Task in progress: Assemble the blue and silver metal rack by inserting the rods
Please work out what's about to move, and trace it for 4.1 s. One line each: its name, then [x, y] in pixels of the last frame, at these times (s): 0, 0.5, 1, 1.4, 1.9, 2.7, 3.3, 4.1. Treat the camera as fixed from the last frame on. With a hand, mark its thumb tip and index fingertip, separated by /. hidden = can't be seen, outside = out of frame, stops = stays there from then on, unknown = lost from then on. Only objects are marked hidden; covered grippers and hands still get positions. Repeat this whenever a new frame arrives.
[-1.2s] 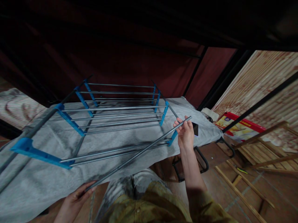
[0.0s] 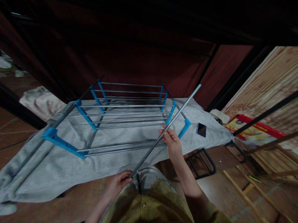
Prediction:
silver metal rod: [166, 130] [165, 124] [159, 123] [154, 123] [143, 123] [112, 134] [117, 145] [134, 150]
left hand: [133, 179]/[135, 179] [141, 178]/[144, 176] [150, 168]/[150, 166] [152, 163]/[151, 160] [153, 157]/[151, 156] [150, 155]/[147, 152] [138, 150]/[135, 148] [108, 149]/[109, 151]
right hand: [166, 132]/[164, 127] [158, 138]/[157, 132] [154, 140]/[153, 133] [152, 142]/[151, 135] [147, 147]/[146, 140] [155, 155]/[152, 152] [159, 157]/[154, 152] [162, 152]/[158, 148]

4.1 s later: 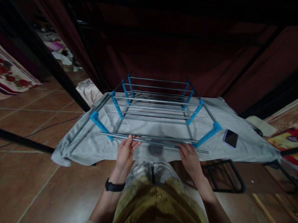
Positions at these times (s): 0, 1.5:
silver metal rod: [155, 142] [147, 136]
right hand: [182, 151]/[177, 145] [197, 135]/[197, 135]

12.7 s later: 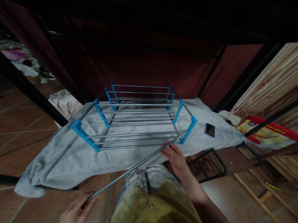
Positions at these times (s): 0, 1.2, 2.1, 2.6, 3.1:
silver metal rod: [139, 164] [146, 160] [118, 158] [104, 137] [161, 150]
left hand: [96, 198]/[94, 194] [97, 163]/[96, 160] [115, 156]/[116, 152] [130, 158]/[130, 151] [136, 168]/[142, 159]
right hand: [168, 147]/[166, 144] [185, 157]/[185, 156] unknown

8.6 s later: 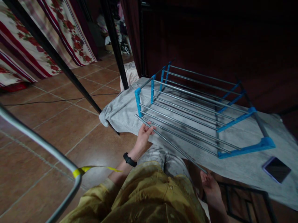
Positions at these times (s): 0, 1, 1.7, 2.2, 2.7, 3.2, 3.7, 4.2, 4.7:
silver metal rod: [170, 143] [173, 149] [173, 147] [165, 139] [161, 134] [163, 135] [163, 134] [164, 133] [167, 133]
left hand: [154, 127]/[151, 123] [142, 129]/[145, 124] [145, 125]/[144, 119] [143, 125]/[139, 124] [147, 129]/[145, 128] [154, 133]/[152, 131] [157, 134]/[156, 133] [158, 133]/[159, 132] [160, 132]/[161, 130]

